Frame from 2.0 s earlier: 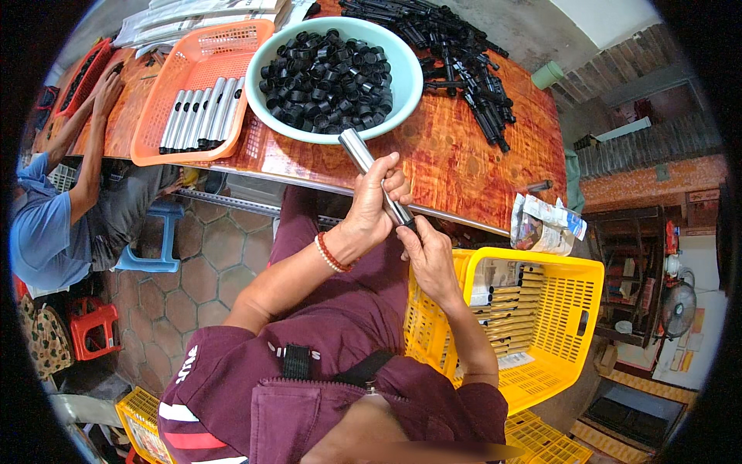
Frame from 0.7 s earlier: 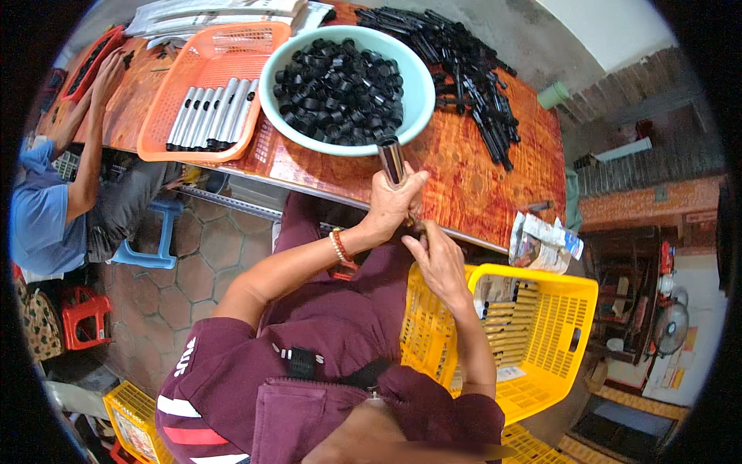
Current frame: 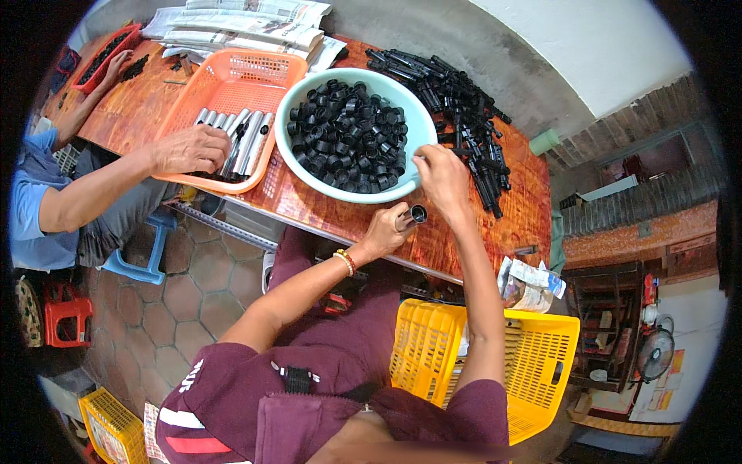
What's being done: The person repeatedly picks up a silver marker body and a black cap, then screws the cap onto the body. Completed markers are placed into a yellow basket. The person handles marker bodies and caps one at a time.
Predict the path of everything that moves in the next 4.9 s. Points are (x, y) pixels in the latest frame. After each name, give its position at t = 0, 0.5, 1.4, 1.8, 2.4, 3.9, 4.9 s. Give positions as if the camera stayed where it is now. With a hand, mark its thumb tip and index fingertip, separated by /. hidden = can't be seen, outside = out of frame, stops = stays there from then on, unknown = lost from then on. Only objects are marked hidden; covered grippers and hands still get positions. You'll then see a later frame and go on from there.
silver marker body: (407, 219) (405, 218) (405, 217) (402, 220) (403, 219) (404, 218) (429, 235)
black round cap: hidden hidden hidden hidden hidden (422, 211) (447, 227)
left hand: (415, 223)/(406, 219) (413, 224)/(404, 217) (415, 223)/(405, 216) (414, 220)/(406, 220) (415, 222)/(401, 219) (416, 223)/(416, 211) (438, 239)/(441, 223)
right hand: (418, 156)/(421, 155) (389, 168)/(390, 163) (380, 150)/(384, 148) (326, 141)/(325, 101) (394, 157)/(385, 149) (425, 225)/(420, 202) (450, 238)/(446, 215)

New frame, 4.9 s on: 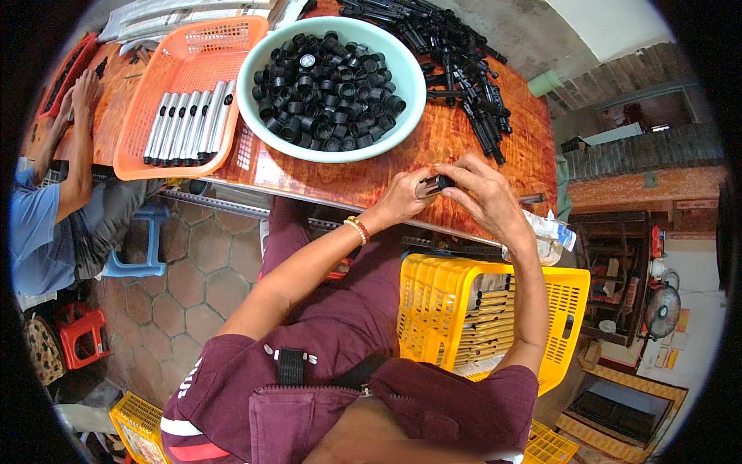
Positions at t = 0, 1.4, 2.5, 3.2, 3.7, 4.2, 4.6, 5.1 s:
short grey metal cylinder tool: (532, 200) (532, 200) (532, 200) (532, 200) (532, 200) (533, 185) (533, 173) (474, 178)
left hand: (435, 192)/(438, 173) (436, 197)/(431, 184) (434, 202)/(433, 184) (427, 215)/(437, 197) (435, 196)/(428, 191) stops
right hand: (448, 193)/(442, 167) (444, 189)/(447, 175) (389, 157)/(391, 156) (378, 181)/(394, 174) (450, 130)/(446, 124) (524, 194)/(528, 191) (523, 179)/(526, 175) (467, 185)/(474, 158)

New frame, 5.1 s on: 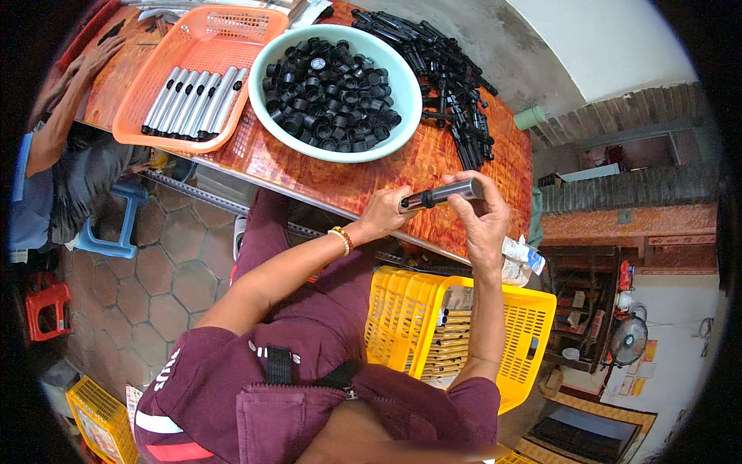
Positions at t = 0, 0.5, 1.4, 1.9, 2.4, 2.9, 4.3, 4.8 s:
silver marker body: (409, 203) (412, 204) (416, 206) (415, 206) (414, 205) (413, 205) (396, 192) (411, 193)
black round cap: (427, 200) (431, 200) (434, 202) (434, 204) (432, 201) (432, 200) (412, 186) (431, 187)
short grey metal cylinder tool: (458, 190) (455, 195) (465, 195) (453, 197) (441, 193) (439, 195) (514, 215) (511, 220)
right hand: (451, 195)/(460, 173) (451, 205)/(457, 182) (469, 199)/(476, 178) (456, 207)/(461, 186) (450, 195)/(451, 188) (445, 204)/(451, 194) (511, 209)/(521, 209) (509, 221)/(522, 223)

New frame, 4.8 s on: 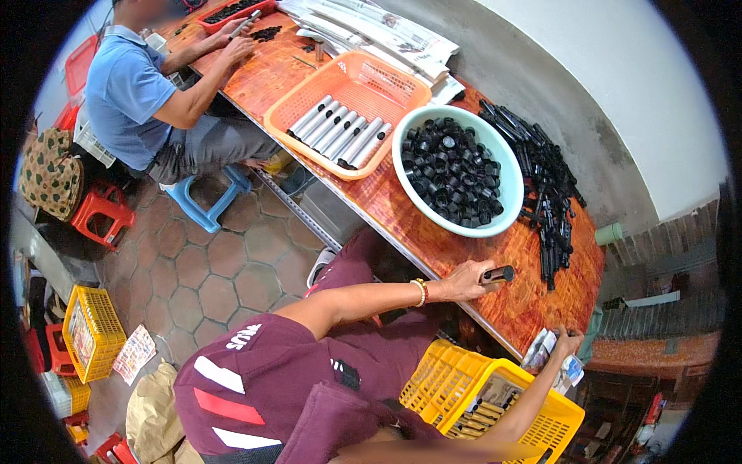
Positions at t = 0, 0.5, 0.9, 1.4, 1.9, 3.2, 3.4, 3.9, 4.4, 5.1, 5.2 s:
silver marker body: (489, 276) (366, 138) (364, 145) stops
left hand: (495, 289)/(486, 275) (380, 153)/(366, 131) (340, 134)/(326, 128) (358, 212)/(365, 218) (370, 321)/(365, 316) (350, 331)/(360, 323) (363, 321)/(375, 312) (374, 302)/(375, 296) (388, 317)/(386, 308) (442, 317)/(439, 312) (457, 288)/(452, 285)
right hand: (564, 326)/(575, 330) (535, 339)/(543, 336) (516, 336)/(521, 334) (516, 335)/(516, 335) (514, 328)/(514, 329) (505, 345)/(505, 345) (510, 337)/(508, 340) (511, 328)/(507, 337) (511, 325)/(508, 328) (512, 341)/(508, 344) (525, 334)/(520, 335)

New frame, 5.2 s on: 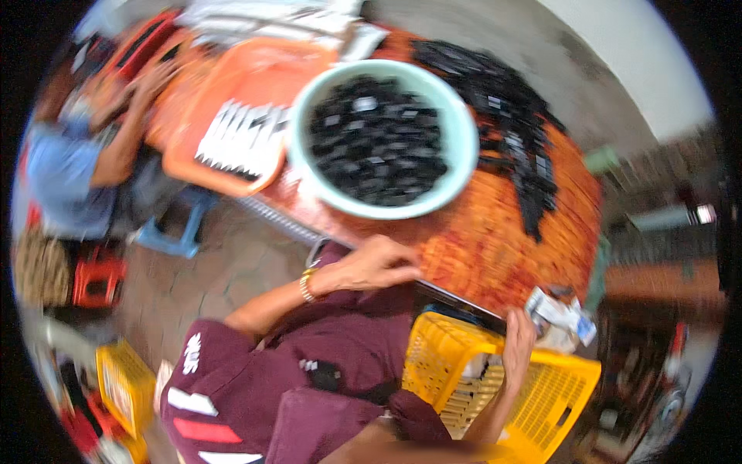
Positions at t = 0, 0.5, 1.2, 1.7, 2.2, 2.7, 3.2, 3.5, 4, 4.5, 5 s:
pile of black plastic rods: (510, 114) (510, 114) (485, 120) (486, 128) (495, 143) (493, 147) (497, 153) stops
left hand: (415, 279)/(412, 273) (417, 254)/(399, 262) (409, 265)/(403, 255) (415, 257)/(401, 260) (417, 245)/(399, 250) (455, 299)/(480, 271) (454, 259)/(460, 245) stops
right hand: (513, 313)/(509, 311) (559, 159)/(561, 164) (526, 99)/(537, 109) (527, 126)/(528, 134) (539, 160)/(539, 162) (540, 214)/(556, 207) (521, 219)/(530, 212) (529, 256)/(539, 246) (539, 344)/(550, 338) (462, 391)/(465, 385) (459, 384)/(464, 378)

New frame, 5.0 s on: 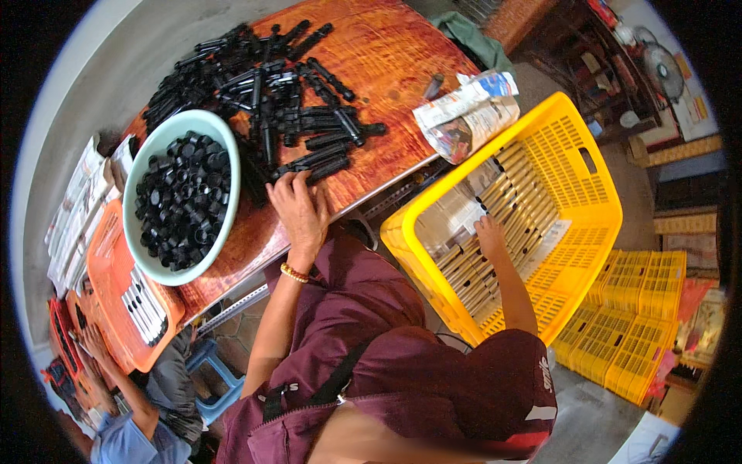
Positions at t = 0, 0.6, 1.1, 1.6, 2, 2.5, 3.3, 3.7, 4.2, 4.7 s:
silver marker body: hidden (524, 197) (346, 210) (348, 266) (278, 257) (246, 258) (195, 255) (199, 245) (215, 239) (219, 236)
black plastic plunger rod: (347, 123) (347, 123) (347, 123) (347, 123) (350, 116) (339, 146) (289, 259) (289, 250) (307, 266) (311, 258)
left hand: (317, 188)/(304, 173) (319, 187)/(305, 172) (325, 217)/(335, 190) (356, 288)/(352, 262) (289, 257)/(299, 261) (255, 257)/(269, 250) (182, 256)/(198, 240) (192, 242)/(206, 228) (209, 238)/(225, 223) (217, 234)/(231, 221)
right hand: (481, 235)/(478, 226) (516, 197)/(514, 199) (357, 232)/(345, 208) (358, 274)/(337, 258) (343, 120)/(351, 98) (327, 150)/(326, 137) (288, 270)/(278, 259) (282, 258)/(283, 262) (281, 249)/(281, 269) (287, 248)/(295, 262)

